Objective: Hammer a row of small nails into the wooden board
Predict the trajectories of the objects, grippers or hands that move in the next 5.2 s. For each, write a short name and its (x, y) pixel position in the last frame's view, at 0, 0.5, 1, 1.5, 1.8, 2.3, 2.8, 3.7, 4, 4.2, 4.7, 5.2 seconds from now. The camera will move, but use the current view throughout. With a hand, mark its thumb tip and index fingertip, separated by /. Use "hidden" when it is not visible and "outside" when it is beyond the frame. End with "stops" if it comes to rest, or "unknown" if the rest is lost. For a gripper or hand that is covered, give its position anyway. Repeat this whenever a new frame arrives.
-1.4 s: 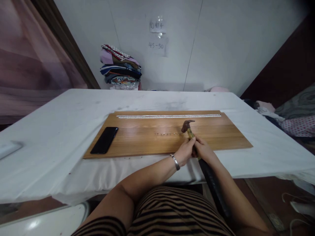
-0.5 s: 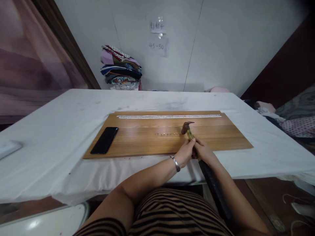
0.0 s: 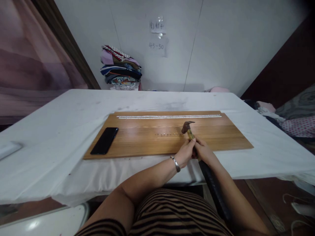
right hand: (189, 141)/(187, 140) (189, 140)/(187, 140) (190, 140)/(188, 141) (189, 140)/(187, 140) (189, 140)/(187, 140) (189, 140)/(187, 141) (189, 140)/(188, 140) (189, 140)/(187, 140) (190, 140)/(187, 139) (190, 141)/(187, 140) (190, 140)/(188, 142) (191, 147)/(189, 142)

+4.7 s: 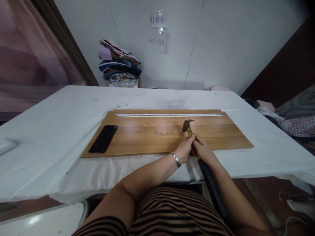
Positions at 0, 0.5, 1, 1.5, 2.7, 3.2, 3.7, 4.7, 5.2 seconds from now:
right hand: (190, 139)/(188, 141) (191, 146)/(189, 141) stops

